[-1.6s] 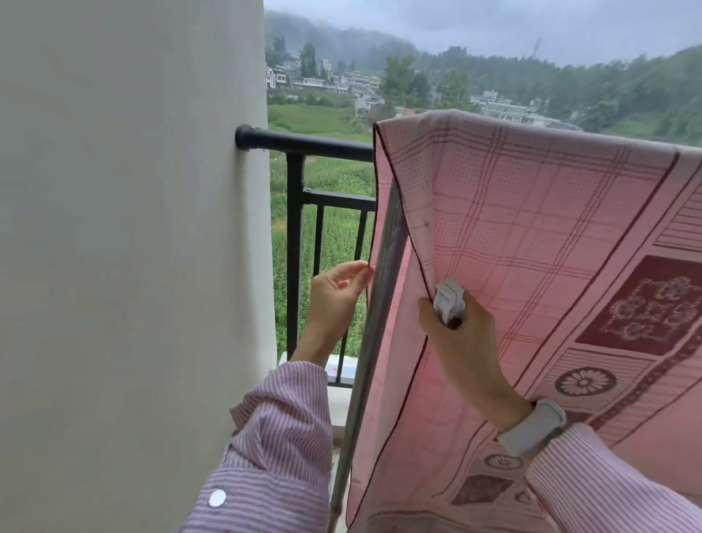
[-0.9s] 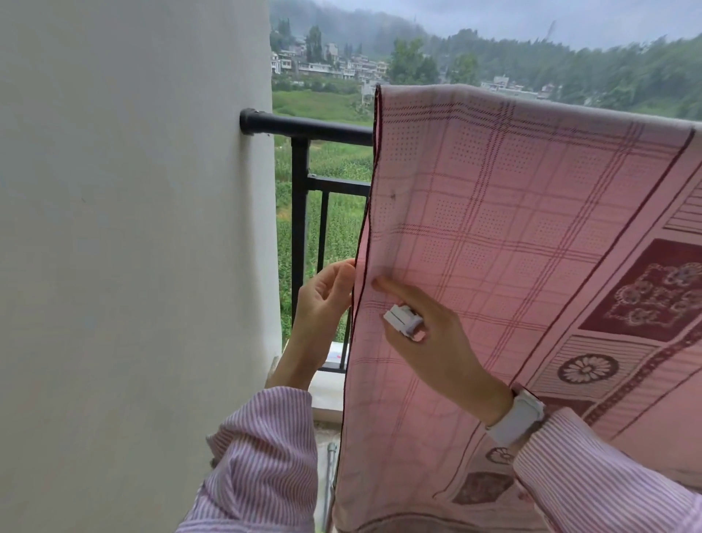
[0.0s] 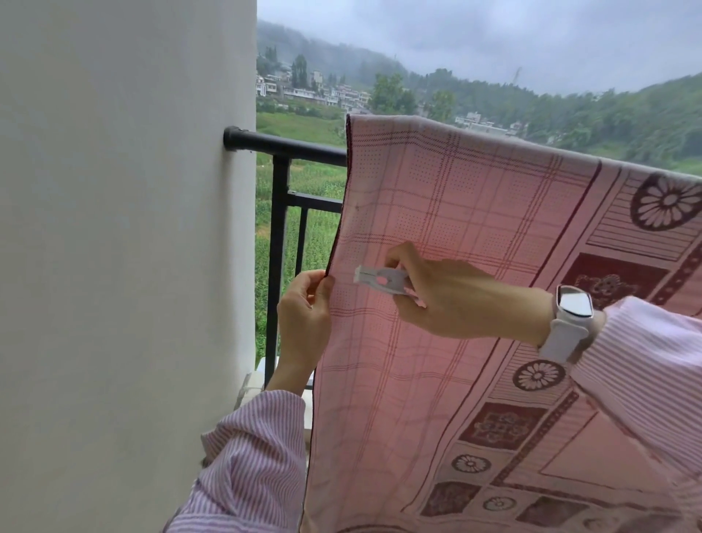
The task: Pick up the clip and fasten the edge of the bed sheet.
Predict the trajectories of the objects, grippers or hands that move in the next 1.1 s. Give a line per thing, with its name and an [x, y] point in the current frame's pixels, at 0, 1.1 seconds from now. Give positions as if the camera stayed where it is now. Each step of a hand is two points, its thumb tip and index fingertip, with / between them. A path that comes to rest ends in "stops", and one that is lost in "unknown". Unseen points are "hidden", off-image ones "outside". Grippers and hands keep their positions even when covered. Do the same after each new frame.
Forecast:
white plastic clothes clip: [383, 280] [339, 257]
pink patterned bed sheet: [505, 352] [485, 331]
right hand: [391, 292]/[386, 266] [335, 241]/[342, 233]

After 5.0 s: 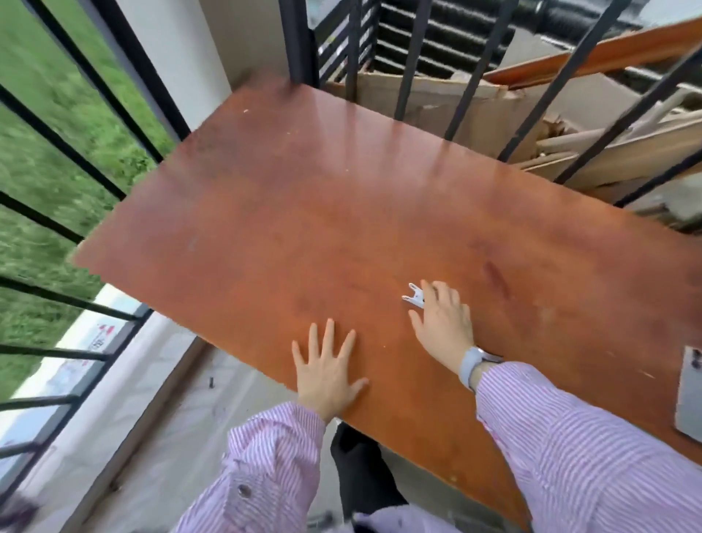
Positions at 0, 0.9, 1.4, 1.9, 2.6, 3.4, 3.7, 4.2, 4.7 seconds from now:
white plastic clothes clip: [416, 296] outside hidden hidden hidden hidden hidden hidden hidden
left hand: [370, 372]/[353, 323] outside unknown
right hand: [412, 310]/[424, 280] outside unknown

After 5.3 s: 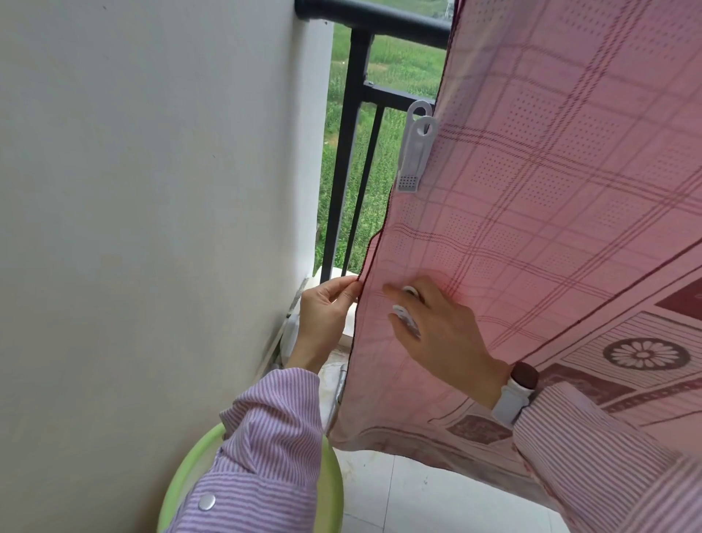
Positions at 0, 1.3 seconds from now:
white plastic clothes clip: [407, 311] [365, 277]
pink patterned bed sheet: [537, 253] [542, 209]
right hand: [394, 312]/[389, 291] [388, 262]/[402, 272]

